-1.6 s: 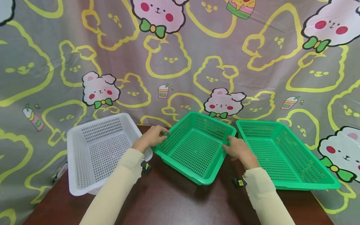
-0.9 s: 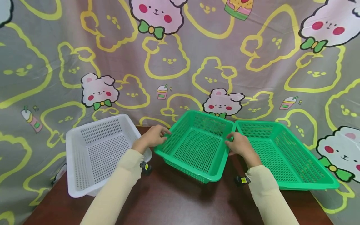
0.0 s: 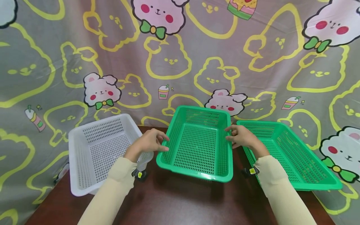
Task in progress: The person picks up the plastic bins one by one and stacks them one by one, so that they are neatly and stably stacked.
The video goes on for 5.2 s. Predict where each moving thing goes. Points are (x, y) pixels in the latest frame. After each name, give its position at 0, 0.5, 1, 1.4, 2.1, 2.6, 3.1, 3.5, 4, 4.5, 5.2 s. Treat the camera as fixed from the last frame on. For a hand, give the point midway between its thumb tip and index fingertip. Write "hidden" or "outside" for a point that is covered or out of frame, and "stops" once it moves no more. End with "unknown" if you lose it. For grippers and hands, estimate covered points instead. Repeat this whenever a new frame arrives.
green plastic basket: (197, 144) (198, 147) (200, 148) stops
left hand: (169, 146) (171, 150) (172, 153) (174, 155) (176, 156) (177, 157) (176, 156) (176, 157) (176, 157) (175, 157) (173, 154)

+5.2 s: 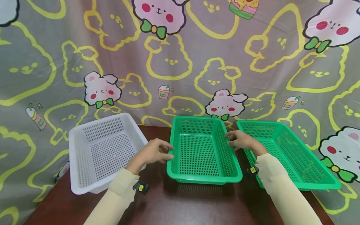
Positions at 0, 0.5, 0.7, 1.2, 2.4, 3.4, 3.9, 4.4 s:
left hand: (173, 154) (155, 146) (141, 145) (112, 146) (70, 152) (74, 158) (74, 157) (77, 154)
right hand: (226, 140) (219, 131) (211, 130) (184, 130) (148, 146) (146, 151) (148, 151) (151, 149)

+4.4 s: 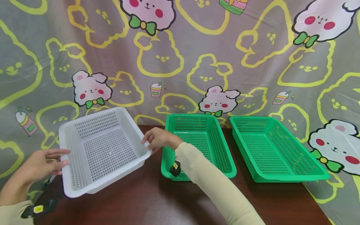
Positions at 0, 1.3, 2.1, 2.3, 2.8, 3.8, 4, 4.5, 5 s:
white plastic basket: (105, 150) (114, 141) (121, 135) (124, 134) (129, 129) (146, 126) (151, 126) (161, 126) (170, 127)
left hand: (66, 156) (76, 147) (87, 140) (89, 138) (92, 133) (112, 127) (116, 126) (127, 126) (136, 125)
right hand: (144, 148) (154, 140) (163, 136) (165, 135) (169, 133) (188, 132) (191, 132) (201, 134) (210, 137)

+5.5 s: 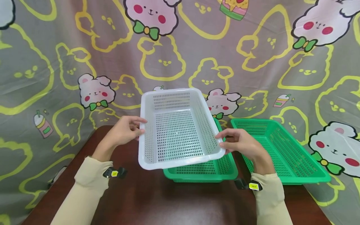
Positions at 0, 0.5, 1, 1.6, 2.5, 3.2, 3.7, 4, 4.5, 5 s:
white plastic basket: (178, 129) (181, 127) (184, 128) (191, 130) (196, 136) (197, 141) (198, 143) (198, 145) stops
left hand: (145, 127) (148, 124) (151, 125) (159, 126) (166, 132) (168, 136) (169, 138) (170, 140) stops
right hand: (218, 142) (221, 141) (224, 141) (232, 144) (234, 151) (234, 155) (232, 157) (232, 159) stops

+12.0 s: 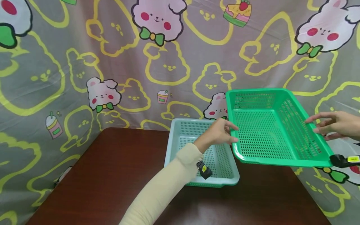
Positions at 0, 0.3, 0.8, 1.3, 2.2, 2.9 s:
green plastic basket: (271, 129) (264, 126) (252, 124) (240, 126) (222, 130) (213, 130)
left hand: (239, 136) (232, 133) (220, 131) (209, 133) (192, 135) (182, 136)
right hand: (309, 126) (304, 124) (288, 123) (275, 126) (255, 130) (246, 130)

